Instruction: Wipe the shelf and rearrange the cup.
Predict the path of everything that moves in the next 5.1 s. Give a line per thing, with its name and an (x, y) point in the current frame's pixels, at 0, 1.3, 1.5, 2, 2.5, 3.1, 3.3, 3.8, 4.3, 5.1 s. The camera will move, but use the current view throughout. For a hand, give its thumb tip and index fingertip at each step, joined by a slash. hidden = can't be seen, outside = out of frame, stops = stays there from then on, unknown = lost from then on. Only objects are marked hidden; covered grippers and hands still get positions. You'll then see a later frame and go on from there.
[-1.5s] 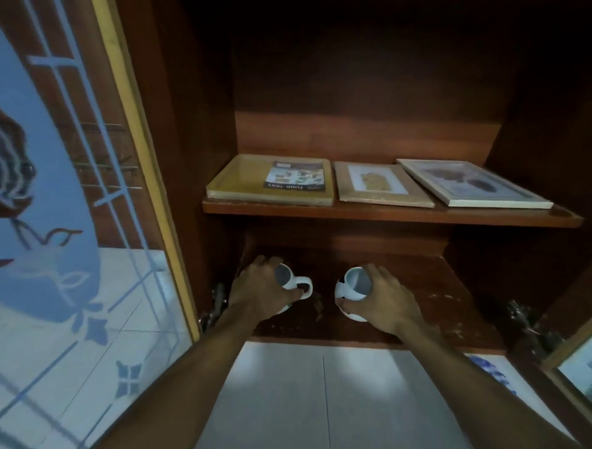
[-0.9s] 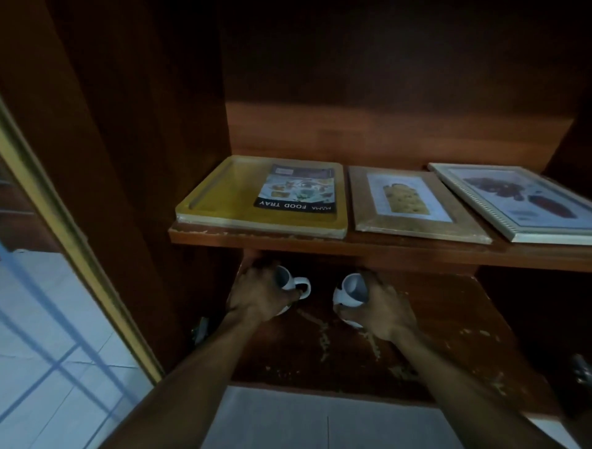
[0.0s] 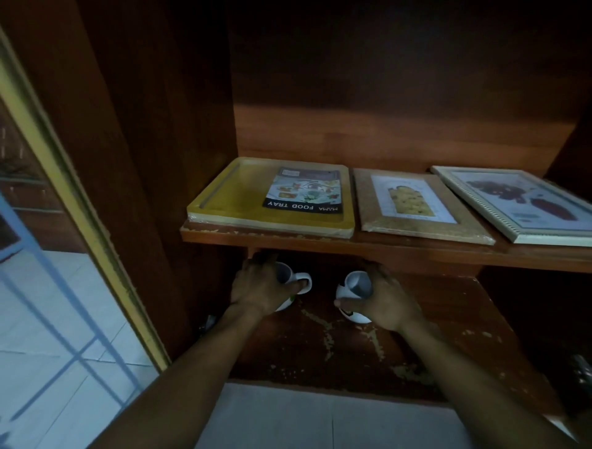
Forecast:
round white mug with green patches: (285, 283) (271, 298) (271, 298) (271, 298) (271, 298) (271, 298) (271, 298) (271, 298) (271, 298) hidden
round white mug with black patches: (355, 296) (362, 309) stops
left hand: (305, 281)/(276, 253) outside/(323, 403) outside outside unknown
right hand: (335, 301)/(362, 268) outside/(380, 405) outside outside unknown

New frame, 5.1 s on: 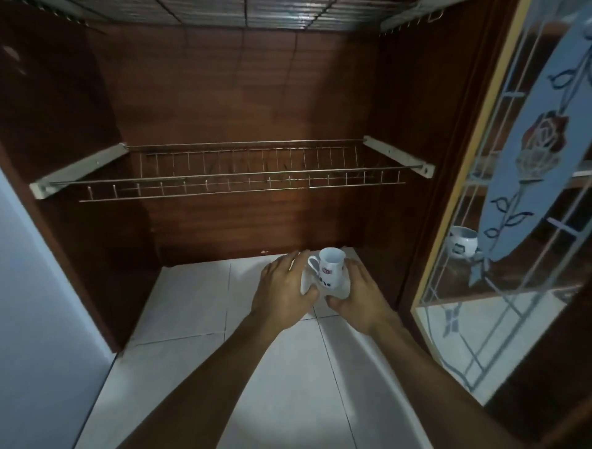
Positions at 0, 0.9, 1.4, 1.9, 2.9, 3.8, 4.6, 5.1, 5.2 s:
tall white printed mug: (331, 268) (336, 262) (337, 265) (335, 264) (322, 279) (367, 376) outside outside outside
left hand: (318, 285)/(306, 250) (345, 257)/(333, 236) (346, 263)/(335, 245) (345, 263)/(332, 246) (338, 278)/(320, 255) (416, 381)/(362, 333) outside outside outside
right hand: (325, 301)/(338, 266) (319, 274)/(333, 265) (328, 281)/(335, 272) (321, 279)/(332, 267) (306, 303)/(319, 279) (354, 433)/(363, 382) outside outside outside

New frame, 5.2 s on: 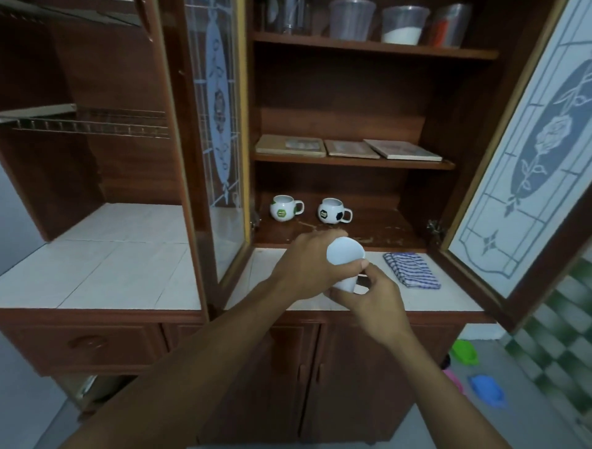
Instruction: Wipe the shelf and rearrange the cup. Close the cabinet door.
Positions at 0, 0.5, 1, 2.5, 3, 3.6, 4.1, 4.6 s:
tall white printed mug: (345, 262) (390, 237) (409, 216) (380, 207) (380, 208) (380, 205) stops
left hand: (366, 260)/(349, 239) (410, 234)/(393, 219) (424, 211)/(411, 205) unknown
right hand: (324, 288)/(340, 264) (370, 256)/(387, 237) (394, 233)/(404, 219) (371, 216)/(375, 209) (372, 219)/(376, 211) (377, 221)/(381, 209) (383, 218)/(392, 196) (386, 226)/(398, 198)

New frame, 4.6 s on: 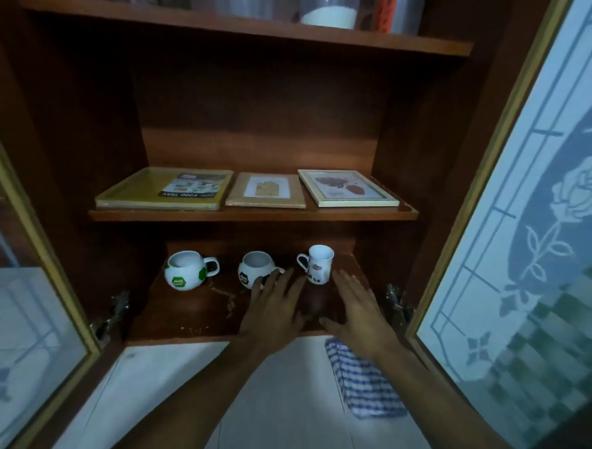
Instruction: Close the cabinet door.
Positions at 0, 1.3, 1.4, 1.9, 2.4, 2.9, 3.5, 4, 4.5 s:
wood-framed glass cabinet door with rose design: (26, 315) (26, 315) (26, 315) outside outside outside outside (104, 86) (138, 81)
left hand: (298, 316)/(299, 282) (122, 206)/(113, 102) outside unknown
right hand: (319, 314)/(337, 265) (143, 254)/(136, 121) (38, 193)/outside unknown

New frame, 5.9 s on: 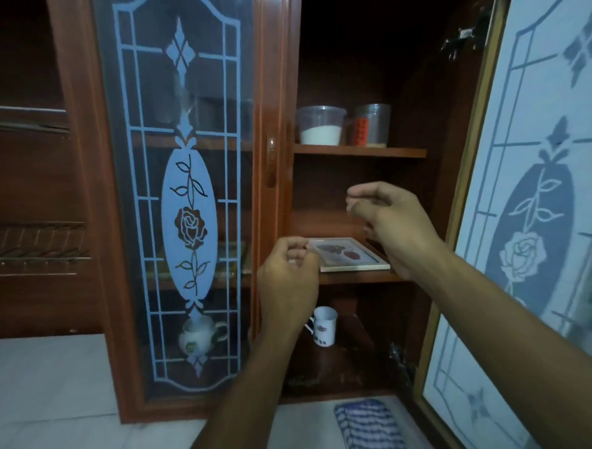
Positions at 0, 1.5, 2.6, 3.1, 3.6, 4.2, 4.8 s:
wood-framed glass cabinet door with rose design: (535, 213) (535, 213) (535, 213) (535, 213) (535, 213) (535, 213) (535, 249)
blue and white checked cloth: (369, 425) (387, 444) outside outside outside stops
left hand: (311, 249)/(313, 240) (371, 439)/(365, 417) outside outside (259, 362)/(274, 334) (477, 162)/(475, 113) outside
right hand: (349, 204)/(345, 191) (405, 435)/(392, 424) outside outside (296, 399)/(293, 371) (532, 203)/(542, 151) outside

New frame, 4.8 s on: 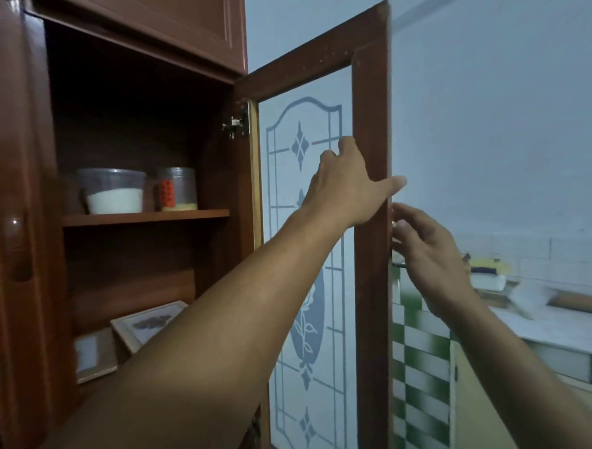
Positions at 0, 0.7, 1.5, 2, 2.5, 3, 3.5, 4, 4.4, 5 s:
wood-framed glass cabinet door with rose design: (313, 278) (285, 263) (193, 260) (185, 255) (183, 255) (180, 256) (180, 282) stops
left hand: (404, 175)/(351, 136) (335, 183)/(304, 146) (75, 203)/(56, 204) (26, 221)/(12, 220) (24, 220)/(14, 227) (29, 220)/(18, 237) outside outside outside outside
right hand: (401, 219)/(388, 203) (334, 230)/(329, 212) (96, 241)/(92, 221) (72, 234)/(80, 221) (68, 234)/(66, 233) (68, 236)/(63, 238) (63, 306)/(80, 277) outside outside outside

